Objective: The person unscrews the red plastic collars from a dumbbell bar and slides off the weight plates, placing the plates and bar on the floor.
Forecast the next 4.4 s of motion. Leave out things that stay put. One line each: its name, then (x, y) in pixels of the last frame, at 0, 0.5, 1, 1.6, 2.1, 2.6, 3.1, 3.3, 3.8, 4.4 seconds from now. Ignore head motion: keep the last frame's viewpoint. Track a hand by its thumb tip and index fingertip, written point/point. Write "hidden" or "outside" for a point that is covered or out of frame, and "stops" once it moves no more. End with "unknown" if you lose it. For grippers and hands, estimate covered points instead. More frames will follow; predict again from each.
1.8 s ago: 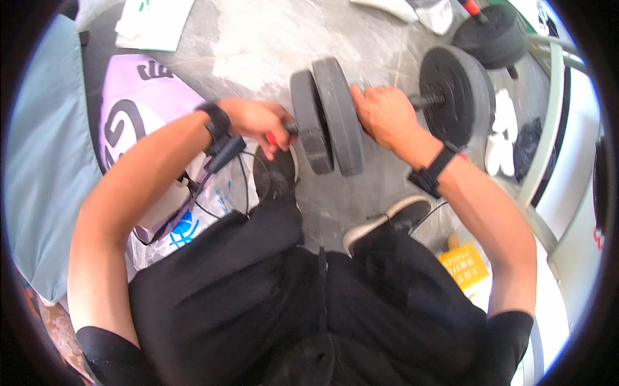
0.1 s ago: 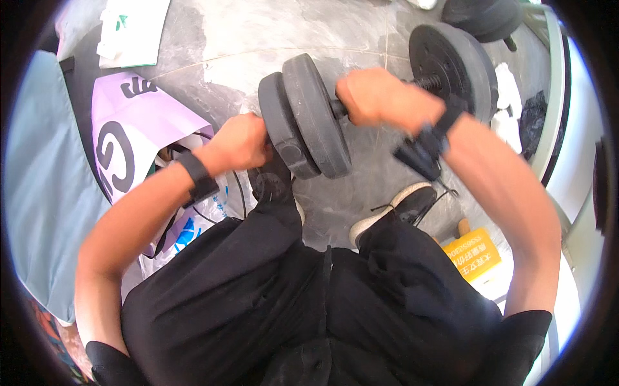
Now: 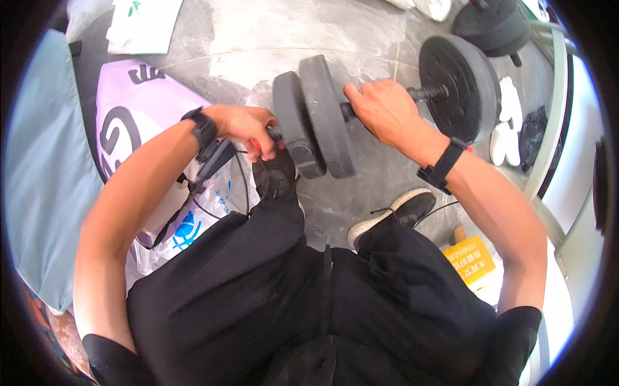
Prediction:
black dumbbell bar with red grip: (379, 103) (389, 110) (384, 112) (387, 124) (395, 118) (394, 109) (388, 112) stops
red plastic collar: (255, 144) (257, 131) (260, 118) (268, 114) (263, 102) (260, 92) (260, 107) (256, 109) (260, 116) (248, 109)
small dark grey weight plate: (297, 125) (303, 130) (300, 113) (311, 115) (316, 107) (313, 96) (309, 108) (307, 110) (308, 114) (310, 106)
large dark grey weight plate: (328, 117) (334, 121) (333, 111) (340, 117) (345, 111) (344, 100) (340, 111) (338, 112) (339, 115) (342, 108)
large dark grey weight plate: (456, 91) (461, 89) (461, 110) (459, 126) (455, 125) (462, 124) stops
left hand: (274, 154)/(281, 147) (274, 152)/(279, 136) (257, 94)/(255, 87) (275, 116)/(258, 133) (273, 110)/(266, 92) (272, 99)/(261, 85) (259, 95)/(259, 88) (266, 121)/(265, 98) (252, 96)/(257, 102) (245, 85)/(262, 109)
right hand: (361, 108)/(359, 98) (367, 129)/(365, 117) (368, 123)/(364, 112) (362, 134)/(368, 125) (366, 125)/(371, 118) (372, 115)/(371, 105) (370, 122)/(369, 108) (368, 124)/(367, 111) (368, 124)/(367, 112) (369, 123)/(370, 117)

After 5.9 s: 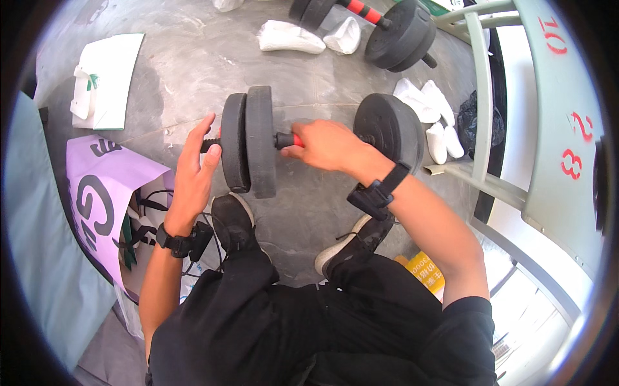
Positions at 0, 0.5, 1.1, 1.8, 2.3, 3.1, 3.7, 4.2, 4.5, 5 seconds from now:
black dumbbell bar with red grip: (309, 141) (333, 146) (338, 156) (348, 154) (349, 154) (355, 153) (371, 151) (356, 166) (361, 159) (351, 157)
small dark grey weight plate: (234, 143) (263, 150) (260, 149) (246, 130) (241, 135) hidden hidden hidden hidden hidden
large dark grey weight plate: (260, 141) (295, 147) (283, 141) (273, 157) (271, 159) (268, 156) (244, 151) (289, 149) stops
large dark grey weight plate: (385, 135) (396, 141) (390, 144) (399, 150) (401, 149) (392, 148) (397, 147) (392, 158) (389, 159) (368, 172)
small dusty grey weight plate: (414, 135) (425, 140) (424, 146) (431, 150) (434, 147) (439, 154) (444, 152) (439, 158) (435, 158) (429, 157)
left hand: (218, 144)/(212, 119) (233, 137)/(239, 141) (314, 187)/(311, 169) (287, 175)/(274, 169) (280, 172)/(279, 155) (265, 160)/(268, 118) (211, 165)/(202, 121) (254, 163)/(244, 122) (258, 163)/(248, 129) (258, 166)/(246, 152)
right hand: (285, 153)/(302, 142) (311, 160)/(337, 157) (332, 170)/(342, 160) (393, 165)/(382, 143) (385, 166)/(387, 152) (302, 165)/(296, 149) (313, 170)/(322, 156) (288, 191)/(296, 174) (276, 175)/(284, 156) (259, 143)/(279, 126)

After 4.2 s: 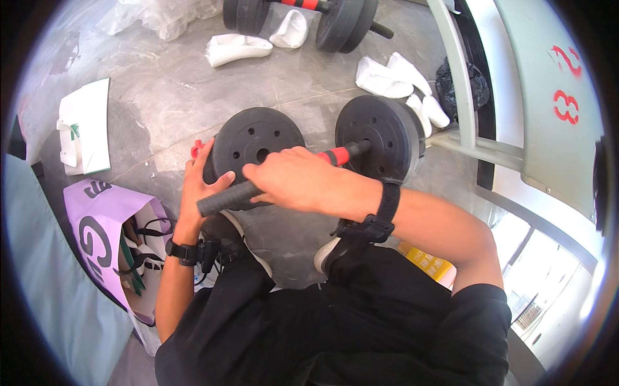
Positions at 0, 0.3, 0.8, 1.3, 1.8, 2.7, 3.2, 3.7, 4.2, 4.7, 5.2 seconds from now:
black dumbbell bar with red grip: (322, 160) (319, 153) (308, 153) (389, 124) (322, 93) (292, 148) (280, 151) (244, 157) (193, 157) (195, 175) (190, 183)
large dark grey weight plate: (375, 142) (370, 144) (350, 163) (344, 150) (344, 150) (344, 150) (344, 150) (344, 150) (345, 150) (324, 103) (292, 102)
small dusty grey weight plate: (416, 133) (412, 133) (405, 134) (405, 134) (405, 134) (391, 143) (387, 141) (377, 138) stops
left hand: (228, 177)/(211, 140) (233, 176)/(218, 145) (235, 178)/(221, 167) (265, 183)/(265, 149) (356, 146)/(346, 133) (307, 184)/(299, 173) (300, 185)/(288, 176) (273, 187)/(262, 179) (225, 178)/(215, 171) (219, 192)/(206, 179) (212, 200)/(202, 200)
right hand: (256, 199)/(262, 181) (235, 187)/(241, 166) (206, 161)/(226, 140) (345, 121)/(342, 118) (407, 6)/(360, 5) (388, 136)/(395, 114) (389, 142)/(395, 112) (361, 144)/(362, 107) (352, 141)/(335, 105) (332, 98)/(327, 55) (298, 99)/(307, 67)

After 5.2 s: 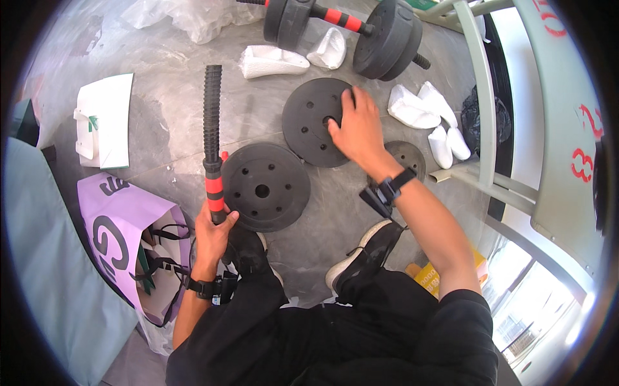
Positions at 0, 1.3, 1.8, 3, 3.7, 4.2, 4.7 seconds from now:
black dumbbell bar with red grip: (215, 193) (304, 138) (260, 151) (189, 133) (193, 127) stops
red plastic collar: (225, 156) (225, 156) (225, 156) (225, 156) (225, 156) (230, 169) (207, 134)
red plastic collar: (430, 238) (430, 238) (430, 238) (430, 238) (430, 235) (429, 233) (408, 222)
large dark grey weight plate: (263, 188) (327, 117) (333, 118) stops
left hand: (236, 213)/(225, 211) (308, 172)/(297, 164) (273, 181)/(263, 173) (203, 148)/(197, 155) (206, 157)/(196, 139) (229, 176)/(231, 155) (213, 140)/(205, 124)
right hand: (330, 120)/(342, 89) (334, 118)/(342, 90) (326, 138)/(338, 98) (248, 93)/(229, 73) (431, 244)/(430, 237) (424, 238)/(430, 235) (406, 228)/(410, 212)

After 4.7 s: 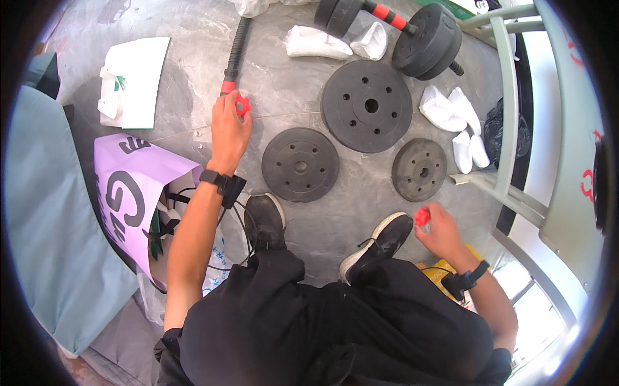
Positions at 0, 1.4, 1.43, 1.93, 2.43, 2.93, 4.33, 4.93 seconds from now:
red plastic collar: (242, 105) (258, 79) stops
red plastic collar: (423, 218) (245, 109) stops
assembled dumbbell with red grip: (389, 16) (389, 16) (389, 16) (389, 16) (375, 16) (379, 21) (329, 234) (320, 237)
left hand: (245, 112)/(239, 96) (219, 152)/(224, 140) (223, 151)/(228, 140) (248, 113)/(264, 98) outside outside (242, 238)/(245, 215) (253, 245)/(249, 238)
right hand: (420, 224)/(425, 209) outside outside (495, 192)/(490, 180) (430, 64)/(433, 47) (429, 64)/(430, 62) (388, 244)/(390, 234) (380, 239)/(383, 229)

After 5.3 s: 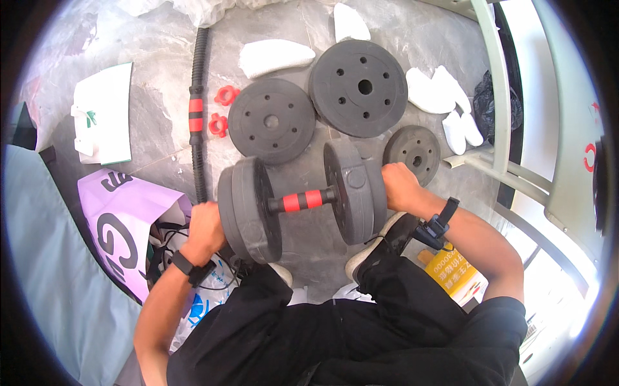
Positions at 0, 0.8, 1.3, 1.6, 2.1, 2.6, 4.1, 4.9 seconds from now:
assembled dumbbell with red grip: (302, 201) (296, 182) (293, 199) (289, 180) (290, 179) (292, 191) (291, 195) (292, 187)
left hand: (235, 222)/(228, 221) (224, 193)/(222, 182) (229, 215)/(239, 194) (217, 208)/(221, 196) (217, 185)/(212, 173) (216, 213)/(223, 191) (217, 207)/(216, 194) (221, 203)/(227, 182)
right hand: (376, 194)/(375, 183) (364, 194)/(354, 178) (371, 199)/(370, 190) (369, 173)/(366, 157) (369, 197)/(369, 191) (375, 189)/(375, 185) (364, 179)/(366, 199) (369, 196)/(374, 191)

